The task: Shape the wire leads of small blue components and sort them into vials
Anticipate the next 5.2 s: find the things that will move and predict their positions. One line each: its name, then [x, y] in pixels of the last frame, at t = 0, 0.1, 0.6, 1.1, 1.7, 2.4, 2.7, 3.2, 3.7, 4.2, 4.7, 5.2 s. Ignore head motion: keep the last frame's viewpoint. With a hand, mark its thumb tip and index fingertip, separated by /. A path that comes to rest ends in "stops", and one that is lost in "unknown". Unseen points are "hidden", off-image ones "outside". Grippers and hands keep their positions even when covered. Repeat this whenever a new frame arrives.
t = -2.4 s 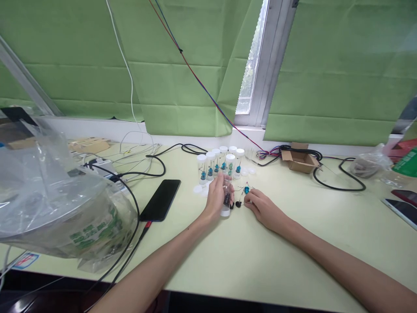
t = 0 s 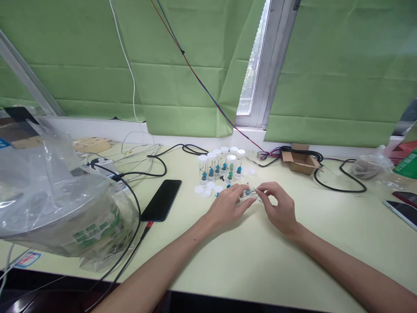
clear vial with black component: [245, 197] [245, 197] [245, 197] [228, 184] [235, 197] [249, 194] [248, 196] [247, 198] [246, 197] [246, 197] [247, 194] [250, 194]
white vial cap: hidden hidden hidden hidden hidden [211, 186] [211, 185] [211, 185] [210, 185] [211, 185] [218, 185] [227, 176]
left hand: [254, 199]/[253, 190] [255, 201]/[253, 190] [254, 201]/[252, 189] [238, 179]/[236, 177] [238, 180]/[234, 181] [245, 190]/[251, 189] [228, 180]/[231, 183] [208, 196]/[213, 191] [209, 197]/[212, 195] [212, 196]/[214, 199] [221, 185]/[222, 187] [235, 172]/[232, 175]
right hand: [261, 191]/[259, 191] [260, 191]/[259, 192] [261, 191]/[256, 192] [259, 192]/[254, 193] [242, 210]/[240, 194] [244, 208]/[244, 187] [244, 206]/[246, 188] [244, 207]/[244, 191] [243, 208]/[243, 197] [243, 208]/[244, 199] [244, 203]/[244, 190] [247, 199]/[246, 190]

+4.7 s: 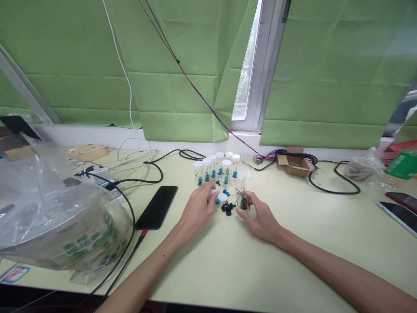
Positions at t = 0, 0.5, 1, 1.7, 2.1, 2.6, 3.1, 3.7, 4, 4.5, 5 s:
clear vial with black component: [243, 199] [246, 199] [246, 202] [246, 203] [247, 204] [246, 208] stops
white vial cap: [214, 191] [222, 182] [222, 183] [224, 186] [221, 189] [221, 194] [220, 195] [221, 195] [221, 196] stops
left hand: [217, 191]/[218, 193] [231, 178]/[228, 180] [223, 176]/[226, 183] [226, 180]/[227, 189] [227, 183]/[224, 191] [231, 187]/[228, 197] [227, 190]/[226, 198] [225, 191]/[224, 201] [226, 192]/[224, 201] [228, 192]/[225, 202] [236, 194]/[229, 202]
right hand: [240, 209]/[240, 196] [243, 205]/[243, 195] [242, 205]/[241, 196] [240, 209]/[239, 199] [240, 211]/[238, 200] [240, 213]/[237, 200] [240, 215]/[236, 202] stops

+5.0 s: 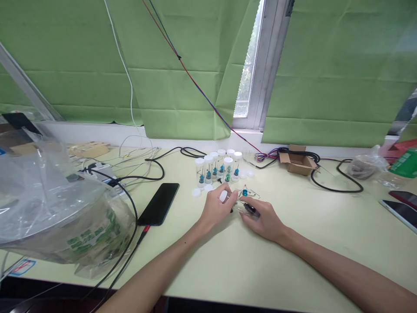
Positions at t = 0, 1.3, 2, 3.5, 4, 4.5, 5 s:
clear vial with black component: [247, 207] [247, 208] [247, 208] [246, 205] [245, 204] [253, 182] [249, 169]
white vial cap: [223, 197] [224, 196] [224, 196] [225, 195] [226, 194] [249, 169] [249, 158]
left hand: [237, 191]/[230, 199] [231, 192]/[227, 201] [230, 192]/[227, 200] [237, 190]/[231, 198] [239, 191]/[234, 192] [239, 198]/[243, 195] [252, 214]/[247, 228]
right hand: [244, 214]/[239, 201] [243, 214]/[238, 202] [244, 214]/[238, 202] [241, 212]/[238, 201] [240, 212]/[237, 200] [248, 189]/[249, 181] [240, 175]/[243, 173]

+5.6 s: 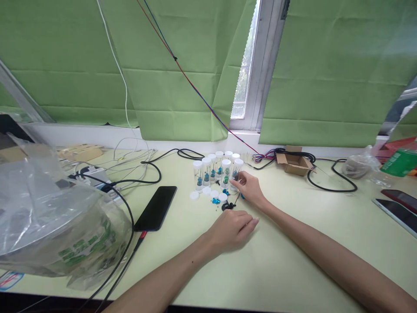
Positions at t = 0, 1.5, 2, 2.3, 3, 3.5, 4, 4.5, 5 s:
empty clear vial: hidden hidden hidden hidden [236, 193] [226, 198] [212, 195] stops
left hand: [256, 222]/[244, 235] [257, 229]/[245, 239] [257, 230]/[244, 239] [254, 224]/[243, 234] [228, 187]/[228, 201] [237, 196]/[233, 194] [215, 192]/[212, 190] [220, 190]/[216, 189] [222, 190]/[215, 188]
right hand: [231, 180]/[236, 180] [238, 173]/[243, 171] [239, 174]/[243, 172] [241, 174]/[246, 173] [238, 195]/[241, 191] [231, 207]/[232, 205] [229, 211]/[226, 203] stops

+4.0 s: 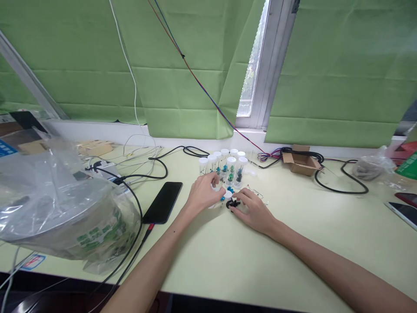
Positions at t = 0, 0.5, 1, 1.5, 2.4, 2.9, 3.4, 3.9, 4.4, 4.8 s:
black component with wire leads: [235, 203] [235, 203] [235, 203] [235, 203] [235, 203] [236, 207] [236, 206] [240, 211] stops
left hand: [220, 188]/[217, 187] [225, 187]/[221, 186] [227, 187]/[220, 185] [223, 173]/[216, 174] [257, 216]/[253, 225] [263, 244]/[250, 245] [238, 204]/[239, 206] [241, 212]/[240, 214] [243, 213]/[241, 218] [243, 213]/[242, 218]
right hand: [233, 207]/[231, 199] [234, 206]/[232, 201] [234, 207]/[231, 202] [234, 208]/[231, 202] [241, 215]/[234, 209] [240, 210]/[235, 208] [244, 213]/[243, 212] [254, 189]/[250, 190] [254, 191]/[253, 195] [249, 196]/[245, 194]

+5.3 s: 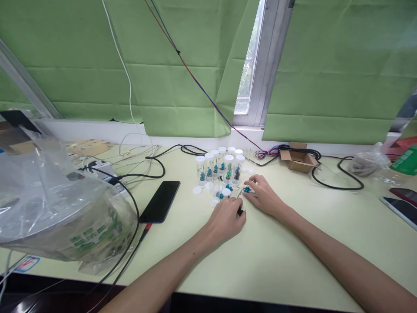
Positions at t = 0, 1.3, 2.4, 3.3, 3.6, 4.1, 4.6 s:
black component with wire leads: [240, 211] [240, 211] [240, 212] [241, 211] [241, 212] [240, 205] [239, 199]
left hand: [241, 211]/[240, 216] [242, 210]/[241, 213] [243, 211]/[242, 215] [243, 212]/[243, 215] [242, 212]/[242, 215] [241, 207]/[242, 209] [244, 202]/[244, 198]
right hand: [245, 193]/[242, 186] [242, 193]/[243, 186] [244, 193]/[243, 182] [257, 191]/[255, 192] [257, 191]/[256, 194] [252, 189]/[253, 193] [253, 183]/[253, 185]

